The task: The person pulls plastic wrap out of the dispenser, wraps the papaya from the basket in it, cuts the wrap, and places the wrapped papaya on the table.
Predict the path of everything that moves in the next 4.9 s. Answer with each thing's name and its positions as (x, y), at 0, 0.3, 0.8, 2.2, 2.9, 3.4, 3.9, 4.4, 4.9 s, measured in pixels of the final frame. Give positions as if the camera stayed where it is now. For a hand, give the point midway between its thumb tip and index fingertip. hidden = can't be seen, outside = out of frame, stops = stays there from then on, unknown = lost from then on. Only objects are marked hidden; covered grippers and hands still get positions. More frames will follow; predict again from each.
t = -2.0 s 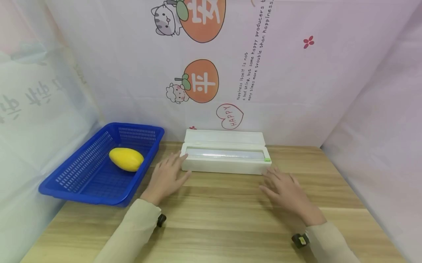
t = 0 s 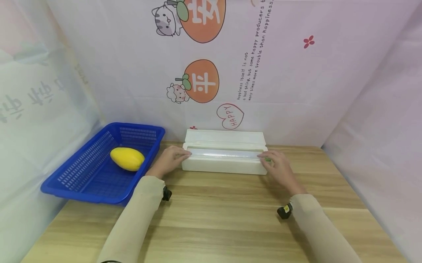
clear plastic wrap sheet: (225, 156) (225, 154) (225, 153) (225, 150) (226, 149) (226, 147) (227, 144) stops
left hand: (194, 155) (194, 152) (193, 150) (193, 143) (192, 139) (192, 136) (192, 131) (191, 128) (191, 124)
right hand: (264, 158) (264, 157) (265, 156) (269, 149) (271, 145) (273, 143) (275, 139) (278, 136) (279, 132)

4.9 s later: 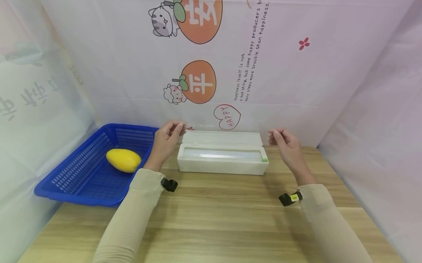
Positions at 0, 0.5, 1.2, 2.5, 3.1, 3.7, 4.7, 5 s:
clear plastic wrap sheet: (225, 142) (226, 140) (226, 136) (227, 131) (228, 129) (228, 127) (228, 123) (229, 122)
left hand: (188, 125) (187, 121) (185, 116) (183, 108) (182, 102) (182, 99) (180, 92) (180, 90)
right hand: (276, 133) (278, 129) (280, 123) (287, 115) (291, 111) (292, 109) (296, 102) (297, 99)

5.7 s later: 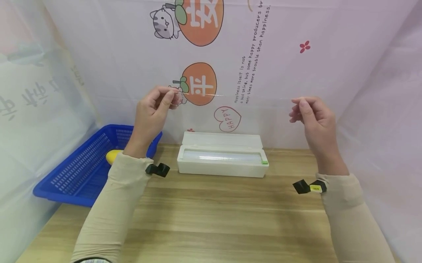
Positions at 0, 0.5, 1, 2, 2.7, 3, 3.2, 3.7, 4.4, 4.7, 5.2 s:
clear plastic wrap sheet: (229, 123) (231, 131) (231, 137) (230, 154) (229, 163) (229, 168) (229, 172) (228, 178) (228, 190) (229, 195) (228, 201)
left hand: (180, 93) (177, 105) (176, 115) (181, 140) (184, 152) (185, 158) (185, 162) (184, 169) (185, 197) (188, 206) (195, 221)
right hand: (300, 103) (304, 115) (306, 124) (295, 150) (287, 158) (286, 167) (285, 175) (287, 183) (287, 205) (287, 214) (285, 225)

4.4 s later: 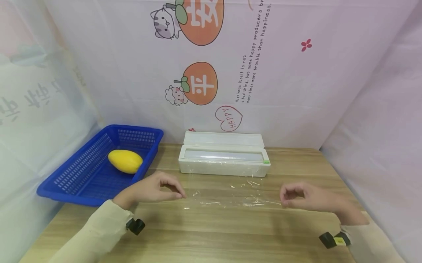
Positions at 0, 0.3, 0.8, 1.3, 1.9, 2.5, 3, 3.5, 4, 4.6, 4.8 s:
clear plastic wrap sheet: (229, 189) (230, 194) (229, 200) (227, 203) (227, 206) (225, 207) stops
left hand: (186, 196) (189, 205) (196, 221) (203, 226) (198, 233) (195, 234) (195, 223) (190, 189) (173, 155) (147, 132) (140, 134)
right hand: (289, 204) (288, 214) (286, 225) (285, 238) (274, 234) (269, 233) (266, 217) stops

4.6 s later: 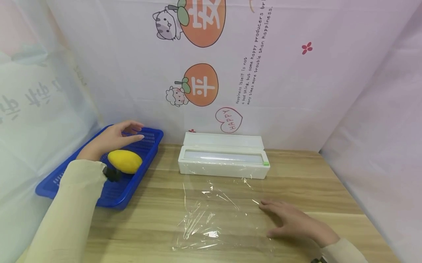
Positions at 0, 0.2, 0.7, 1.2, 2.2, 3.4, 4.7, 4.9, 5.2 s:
yellow papaya: (125, 161) (125, 161) (125, 161) (127, 162) (126, 165) (127, 150) (184, 161) (195, 170) (208, 181)
left hand: (147, 132) (140, 134) (134, 143) (135, 153) (130, 160) (131, 144) (187, 159) (198, 168) (210, 179)

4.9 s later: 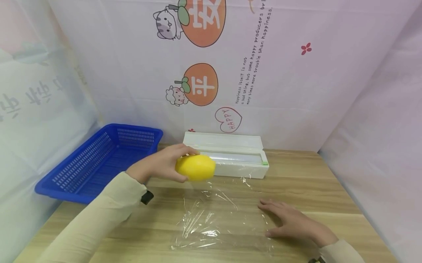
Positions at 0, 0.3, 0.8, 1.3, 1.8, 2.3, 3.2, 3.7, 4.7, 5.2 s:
yellow papaya: (195, 168) (208, 179) (223, 195) (231, 202) (231, 206) (233, 208) (233, 206) stops
left hand: (197, 167) (210, 179) (226, 194) (232, 201) (234, 204) (235, 206) (234, 204) (228, 200) (193, 249) (190, 244)

